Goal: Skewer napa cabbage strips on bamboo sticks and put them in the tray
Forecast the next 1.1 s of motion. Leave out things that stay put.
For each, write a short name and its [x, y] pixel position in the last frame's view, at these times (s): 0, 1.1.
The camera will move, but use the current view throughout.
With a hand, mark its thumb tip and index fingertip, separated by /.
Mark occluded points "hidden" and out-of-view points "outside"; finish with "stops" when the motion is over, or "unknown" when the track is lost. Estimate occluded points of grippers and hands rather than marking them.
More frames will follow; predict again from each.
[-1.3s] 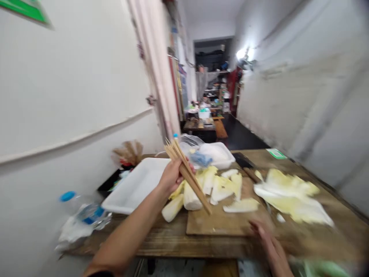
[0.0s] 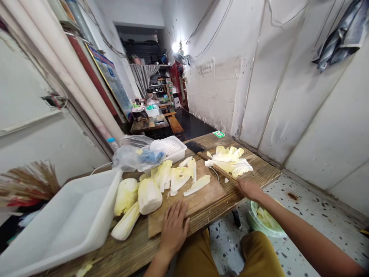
left hand: [187, 218]/[187, 203] [196, 215]/[197, 206]
right hand: [236, 187]/[238, 184] [246, 192]/[248, 192]

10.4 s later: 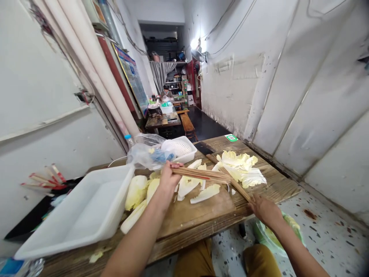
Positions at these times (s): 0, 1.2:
bundle of bamboo skewers: [202, 175] [273, 180]
left hand: [168, 161]/[168, 165] [218, 186]/[216, 182]
right hand: [250, 201]/[253, 199] [270, 187]/[273, 186]

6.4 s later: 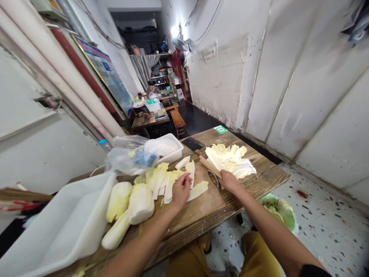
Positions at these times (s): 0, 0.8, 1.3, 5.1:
bundle of bamboo skewers: [213, 169] [209, 173] [208, 172] [208, 180]
left hand: [188, 179]/[191, 174] [188, 209]/[195, 204] [189, 209]/[195, 206] [36, 244]/[5, 238]
right hand: [218, 178]/[220, 175] [222, 178]/[224, 174] [218, 178]/[219, 173] [221, 188]/[224, 188]

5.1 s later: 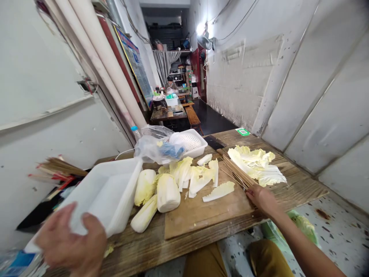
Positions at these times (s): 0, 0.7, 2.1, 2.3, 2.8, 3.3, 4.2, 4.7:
napa cabbage strip: [219, 192] [221, 190] [224, 209] [235, 241] [215, 231] [215, 236] [214, 234] [215, 238]
single bamboo skewer: hidden hidden [251, 215] [258, 229] [252, 230] [251, 231] [252, 234] [257, 236]
left hand: [89, 214]/[68, 204] [210, 202]/[210, 200] [210, 197]/[208, 184] [221, 211]/[216, 201] [217, 207]/[212, 205] [221, 211]/[217, 211] [224, 213]/[219, 211] [229, 221]/[223, 215]
right hand: [247, 192]/[251, 193] [244, 179]/[246, 178] [262, 230]/[253, 218] [268, 241]/[256, 228] [266, 243]/[252, 228] [267, 246]/[252, 230] [269, 250]/[254, 234] [275, 254]/[258, 236]

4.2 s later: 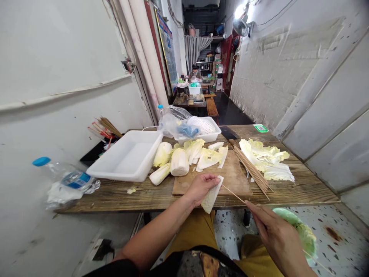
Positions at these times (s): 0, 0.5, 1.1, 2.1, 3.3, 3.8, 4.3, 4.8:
napa cabbage strip: [212, 195] [211, 198] [213, 198] [220, 206] [223, 207] [223, 208] [223, 211] [222, 206]
single bamboo skewer: [243, 202] [247, 203] [247, 204] [293, 246] [304, 260] [306, 260] [300, 256] [289, 240]
left hand: [223, 180]/[219, 180] [226, 185]/[222, 184] [227, 186]/[225, 185] [235, 193]/[233, 195] [238, 195]/[235, 196] [240, 197]/[236, 198] [243, 202]/[238, 203] [236, 189]/[233, 193]
right hand: [255, 214]/[245, 202] [259, 217]/[248, 204] [258, 216]/[248, 205] [251, 208]/[238, 195] [258, 212]/[243, 197] [257, 213]/[244, 198] [253, 212]/[244, 206] [258, 213]/[250, 205]

